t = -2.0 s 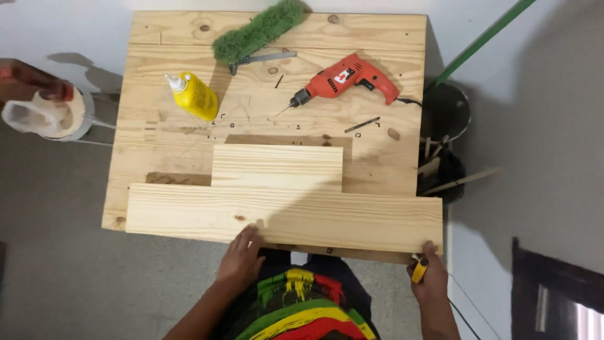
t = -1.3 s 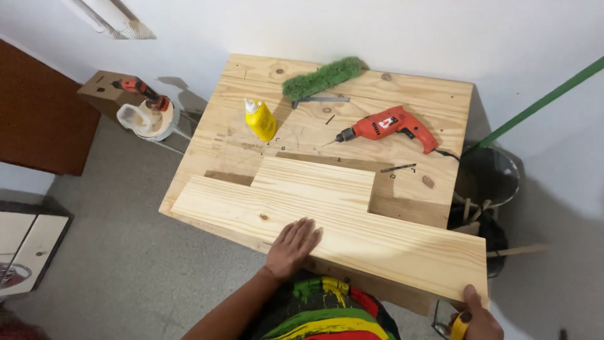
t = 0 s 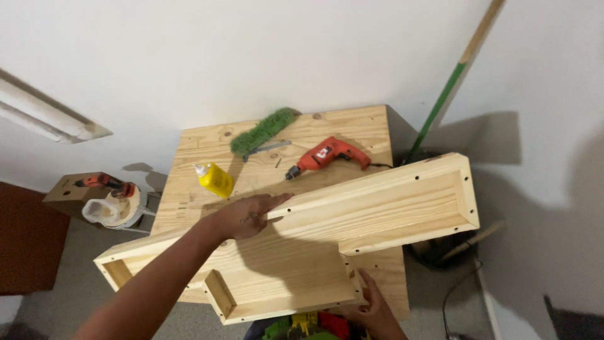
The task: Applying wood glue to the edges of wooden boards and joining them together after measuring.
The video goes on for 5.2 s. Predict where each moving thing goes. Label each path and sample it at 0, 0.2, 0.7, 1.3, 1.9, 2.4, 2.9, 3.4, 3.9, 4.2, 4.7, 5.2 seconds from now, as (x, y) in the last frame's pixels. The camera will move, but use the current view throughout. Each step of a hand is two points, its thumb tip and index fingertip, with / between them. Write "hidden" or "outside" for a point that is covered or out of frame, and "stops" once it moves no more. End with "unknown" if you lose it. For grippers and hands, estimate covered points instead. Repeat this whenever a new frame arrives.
T-shaped pine wood assembly: (288, 241) (283, 254) (267, 245) (271, 251) (269, 252) (269, 252) (263, 262) (245, 265) (280, 261) (268, 266) (203, 290) (221, 285)
yellow tape measure: (373, 318) (363, 336) hidden hidden hidden hidden (306, 289) (298, 298) (330, 298) (314, 302) (289, 325) (297, 320)
left hand: (272, 215)/(289, 195) (272, 230)/(298, 209) (269, 241)/(292, 220) (262, 252)/(286, 232) (262, 251)/(284, 231) (261, 248)/(284, 232) (264, 255)/(273, 232) (196, 288)/(179, 282) (184, 291)/(178, 287) (160, 299)/(142, 276) (135, 306)/(94, 277) (186, 311)/(155, 275)
right hand: (344, 299)/(358, 268) (341, 299)/(349, 282) (406, 297)/(420, 263) (346, 290)/(351, 260) (417, 292)/(432, 263) (310, 298)/(318, 276) (310, 246)/(302, 281) (297, 261)/(294, 268) (329, 258)/(327, 275) (313, 266)/(313, 278) (290, 288)/(289, 284) (301, 284)/(297, 292)

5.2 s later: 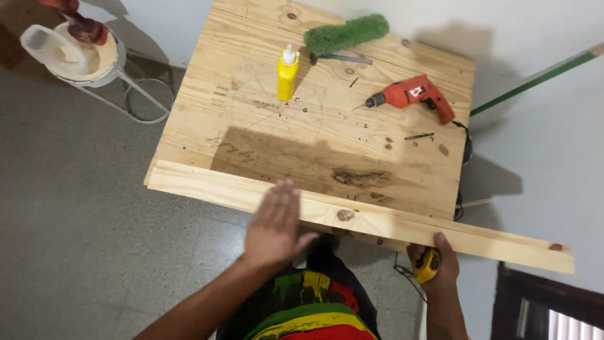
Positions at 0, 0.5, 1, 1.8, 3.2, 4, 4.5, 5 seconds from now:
T-shaped pine wood assembly: (351, 215) (365, 221) (352, 219) (363, 220) (408, 209) (392, 210) (406, 219) (405, 187)
yellow tape measure: (426, 264) (429, 269) (426, 272) (424, 272) (537, 273) hidden hidden hidden
left hand: (317, 236)/(296, 190) (387, 249)/(388, 214) (234, 207)/(224, 176) (380, 257)/(380, 221) (481, 232)/(479, 214) (472, 241)/(476, 219) (401, 214)/(399, 212) (376, 197)/(387, 168)
right hand: (438, 233)/(425, 239) (435, 238)/(431, 221) (435, 243)/(428, 238) (428, 244)/(417, 255) (504, 266)/(527, 228) (500, 267)/(519, 237) (496, 284)/(519, 251) (521, 224)/(536, 191)

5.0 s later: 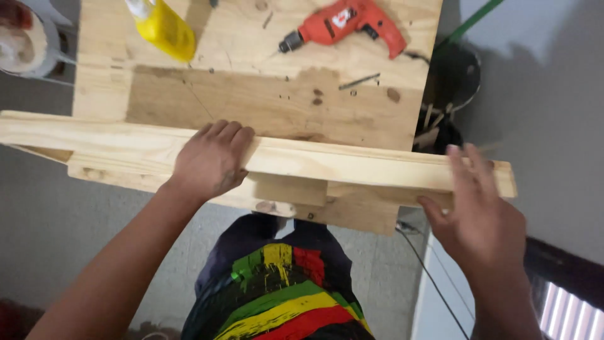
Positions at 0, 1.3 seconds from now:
T-shaped pine wood assembly: (260, 162) (251, 201)
left hand: (243, 175)/(247, 138) (237, 202)/(242, 185)
right hand: (422, 200)/(454, 149) (459, 209)/(445, 203)

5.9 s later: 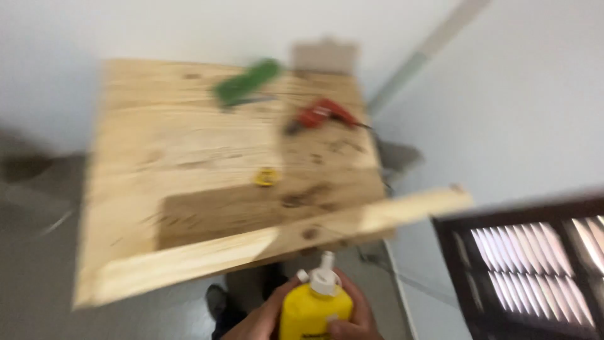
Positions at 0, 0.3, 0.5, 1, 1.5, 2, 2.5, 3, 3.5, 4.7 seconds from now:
yellow glue bottle: (316, 307) (367, 313) (420, 295) (495, 246) (497, 232) (497, 227) (496, 229) (492, 231) (487, 233) (471, 237)
left hand: (306, 339)/(308, 274) (365, 328)/(357, 285) (431, 310)/(408, 272) (499, 226)/(479, 223) (496, 211)/(477, 216) (494, 206)/(480, 213) (491, 208)/(478, 214) (486, 211)/(471, 217) (481, 212)/(466, 219) (462, 217)/(449, 224)
right hand: (338, 330)/(310, 286) (379, 320)/(378, 284) (427, 307)/(425, 274) (490, 244)/(475, 231) (493, 232)/(477, 225) (493, 229)/(477, 223) (491, 230)/(476, 224) (487, 231)/(472, 225) (483, 234)/(468, 227) (467, 238)/(452, 231)

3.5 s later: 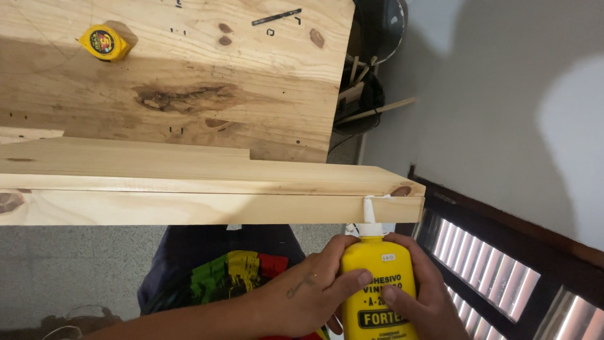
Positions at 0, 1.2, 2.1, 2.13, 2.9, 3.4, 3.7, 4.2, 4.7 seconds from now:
yellow glue bottle: (379, 287) (338, 291) (318, 296) (318, 296) (317, 296) (297, 297) (281, 298) stops
left hand: (371, 270)/(366, 248) (319, 272)/(325, 249) (294, 272)/(308, 251) (295, 272)/(308, 251) (294, 272)/(308, 250) (264, 275)/(284, 250) (243, 277)/(271, 251) stops
right hand: (376, 282)/(379, 245) (335, 285)/(343, 246) (321, 288)/(336, 247) (322, 288)/(337, 247) (319, 290)/(334, 248) (299, 293)/(319, 248) (284, 293)/(307, 249) stops

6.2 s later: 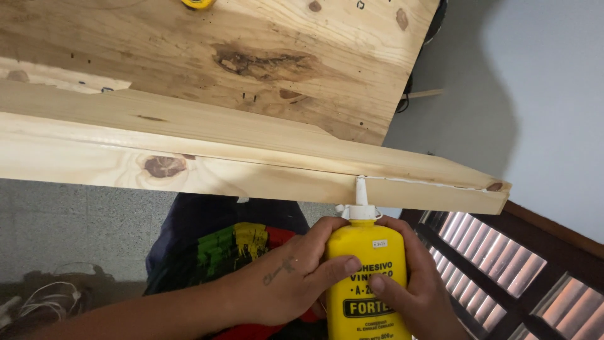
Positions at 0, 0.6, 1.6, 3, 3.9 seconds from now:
T-shaped pine wood assembly: (231, 151) (231, 151) (231, 151) (231, 151) (213, 150)
yellow glue bottle: (366, 278) (352, 276) (326, 278) (320, 271) (340, 270)
left hand: (359, 256)/(357, 232) (339, 255)/(339, 229) (305, 260)/(314, 229) (306, 245)/(312, 225) (241, 200)/(200, 134)
right hand: (366, 273)/(373, 229) (353, 273)/(361, 225) (327, 275)/(338, 225) (324, 273)/(339, 222) (339, 278)/(353, 222)

